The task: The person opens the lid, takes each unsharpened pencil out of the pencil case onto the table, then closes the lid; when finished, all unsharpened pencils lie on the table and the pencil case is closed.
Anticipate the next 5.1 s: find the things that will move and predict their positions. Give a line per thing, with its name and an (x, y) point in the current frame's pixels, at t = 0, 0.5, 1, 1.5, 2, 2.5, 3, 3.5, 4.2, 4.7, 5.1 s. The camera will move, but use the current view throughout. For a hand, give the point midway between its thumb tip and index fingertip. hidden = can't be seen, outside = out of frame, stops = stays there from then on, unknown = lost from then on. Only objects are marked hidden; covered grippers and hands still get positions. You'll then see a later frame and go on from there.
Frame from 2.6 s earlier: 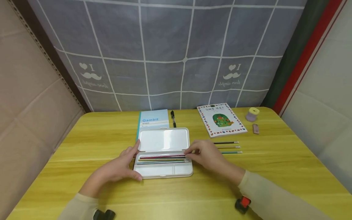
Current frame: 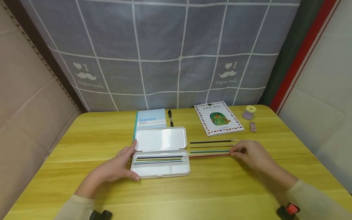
right hand: (231, 155) (232, 156) (232, 157) (228, 150) (196, 147) (177, 157) (176, 160) (175, 162) (174, 164) (174, 161) (181, 158)

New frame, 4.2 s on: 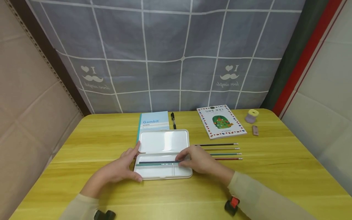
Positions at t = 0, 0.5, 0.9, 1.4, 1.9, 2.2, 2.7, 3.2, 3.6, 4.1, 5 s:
dark blue pencil: (162, 162) (162, 162) (166, 160) (181, 158) (197, 159) (208, 160) (218, 163) (217, 163) (217, 163) (217, 163) (222, 163)
right hand: (177, 165) (177, 162) (184, 159) (200, 158) (216, 159) (226, 160) (234, 162) (232, 164) (232, 164) (230, 163) (194, 157)

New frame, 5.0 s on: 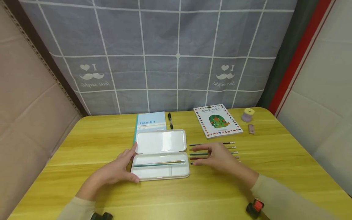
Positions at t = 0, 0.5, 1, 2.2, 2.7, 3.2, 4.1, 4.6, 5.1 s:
teal blue pencil: (159, 164) (159, 164) (160, 165) (160, 164) (162, 165) (171, 163) (196, 163) (207, 165) (216, 166)
right hand: (192, 158) (180, 163) (178, 165) (177, 165) (182, 164) (193, 162) (216, 163) (226, 165) (235, 166)

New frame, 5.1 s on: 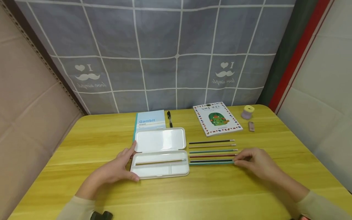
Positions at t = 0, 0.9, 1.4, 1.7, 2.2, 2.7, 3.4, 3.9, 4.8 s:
teal blue pencil: (215, 164) (216, 165) (216, 165) (233, 164) stops
yellow pencil: (160, 162) (160, 162) (160, 162) (160, 162) (160, 162) (160, 162) (159, 160) (160, 160) (166, 155)
right hand: (235, 164) (235, 166) (234, 166) (226, 161) (201, 158) (180, 158) (176, 158) (175, 160) (184, 154)

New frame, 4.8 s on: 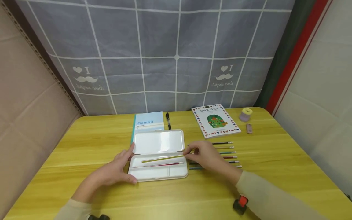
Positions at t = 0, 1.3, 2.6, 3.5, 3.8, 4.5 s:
yellow pencil: (166, 158) (211, 170) (215, 173) stops
right hand: (184, 157) (231, 171) (232, 174) (211, 153) (197, 155) (175, 159)

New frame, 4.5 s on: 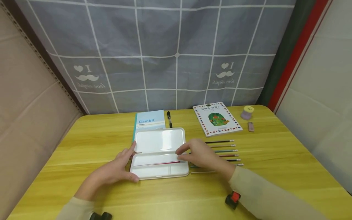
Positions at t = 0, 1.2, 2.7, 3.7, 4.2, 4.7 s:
red striped pencil: (159, 163) (159, 161) (197, 168) (216, 177) stops
right hand: (176, 157) (176, 162) (220, 169) (239, 179) stops

